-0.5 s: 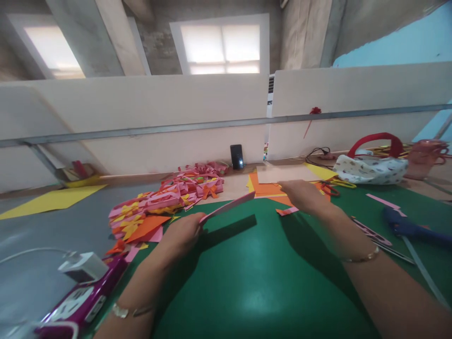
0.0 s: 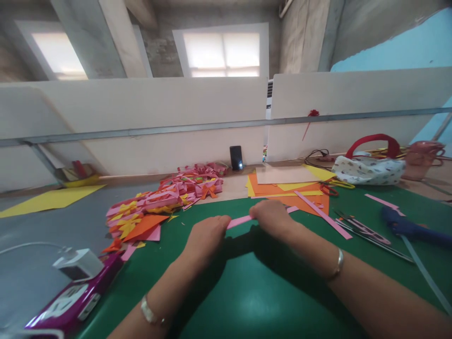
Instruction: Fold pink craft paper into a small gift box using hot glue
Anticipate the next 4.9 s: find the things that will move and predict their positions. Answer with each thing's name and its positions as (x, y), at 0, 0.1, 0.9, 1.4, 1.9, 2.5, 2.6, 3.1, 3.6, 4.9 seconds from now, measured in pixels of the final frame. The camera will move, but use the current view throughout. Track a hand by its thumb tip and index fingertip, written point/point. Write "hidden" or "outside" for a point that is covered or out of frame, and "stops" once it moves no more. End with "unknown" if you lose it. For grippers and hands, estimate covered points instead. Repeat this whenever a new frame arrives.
pink craft paper sheet: (240, 221) (240, 217) (220, 236) (224, 212) (230, 228) (240, 252) (244, 256) (245, 255) (237, 272) (238, 271)
left hand: (223, 234)/(227, 237) (214, 230)/(219, 233) (196, 194)/(202, 197) (234, 210)/(233, 209) (221, 217)/(225, 212) (229, 230)/(232, 222) (229, 232)/(230, 224) (228, 226)/(227, 219) (236, 224)/(236, 219) (239, 222)/(237, 219)
right hand: (261, 218)/(257, 223) (270, 213)/(266, 216) (234, 263)/(235, 279) (233, 247)/(230, 241) (236, 217)/(231, 224) (243, 221)/(232, 225) (239, 224)/(240, 231) (256, 217)/(246, 223) (240, 230)/(234, 234) (239, 228)/(237, 231)

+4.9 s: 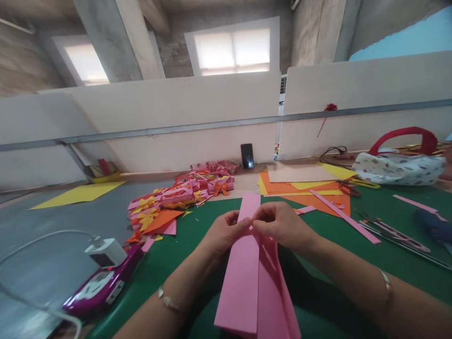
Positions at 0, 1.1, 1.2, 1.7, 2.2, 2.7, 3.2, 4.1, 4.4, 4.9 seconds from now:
pink craft paper sheet: (256, 269) (267, 269) (266, 267) (262, 264) (256, 257) (268, 145) (260, 173) (231, 202) (241, 209) (241, 180)
left hand: (255, 219)/(251, 216) (252, 216)/(253, 212) (246, 211)/(249, 213) (248, 227)/(244, 215) (240, 224)/(235, 212) (218, 216)/(217, 201) (218, 195)/(215, 192) (231, 200)/(217, 192) (220, 200)/(224, 195) (225, 210)/(230, 200)
right hand: (256, 225)/(253, 228) (268, 212)/(264, 216) (278, 197)/(277, 201) (299, 181)/(298, 184) (279, 210)/(264, 210) (287, 179)/(273, 176) (273, 193)/(265, 196) (261, 222)/(250, 227) (268, 202)/(262, 204) (277, 183)/(275, 186)

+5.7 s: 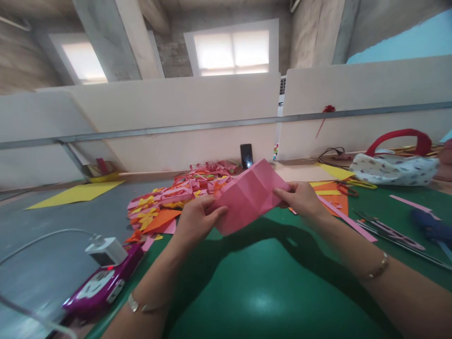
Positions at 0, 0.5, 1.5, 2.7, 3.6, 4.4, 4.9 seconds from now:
pink craft paper sheet: (249, 195) (251, 214) (258, 220) (249, 241) (254, 239) (257, 241) (258, 241)
left hand: (230, 209)/(223, 211) (228, 207)/(226, 194) (228, 207)/(226, 212) (220, 231)/(222, 233) (250, 232)/(244, 233) (266, 261)/(262, 231) (268, 274)/(270, 239)
right hand: (274, 190)/(276, 195) (271, 198)/(269, 186) (278, 184)/(278, 190) (274, 212)/(273, 216) (274, 214)/(270, 215) (273, 213)/(271, 214) (267, 220)/(272, 211)

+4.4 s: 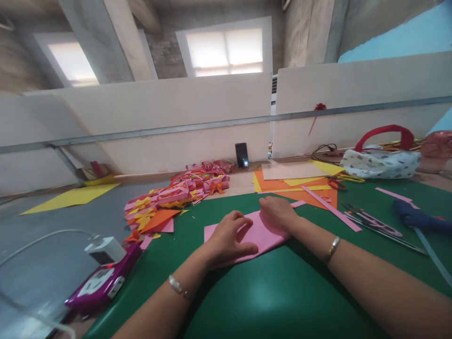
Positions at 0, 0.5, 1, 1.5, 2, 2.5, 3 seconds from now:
pink craft paper sheet: (251, 235) (252, 235) (254, 237) (253, 237) (253, 238) (243, 239) (244, 239)
left hand: (258, 253)/(255, 225) (260, 265)/(263, 232) (261, 267)/(260, 224) (261, 266)/(260, 223) (261, 266)/(260, 223) (208, 282)/(203, 223) (230, 240)/(230, 217)
right hand: (266, 208)/(265, 210) (261, 215)/(265, 207) (277, 256)/(278, 244) (269, 251)/(277, 240) (270, 237)/(273, 234) (270, 251)/(270, 244) (271, 252)/(272, 243)

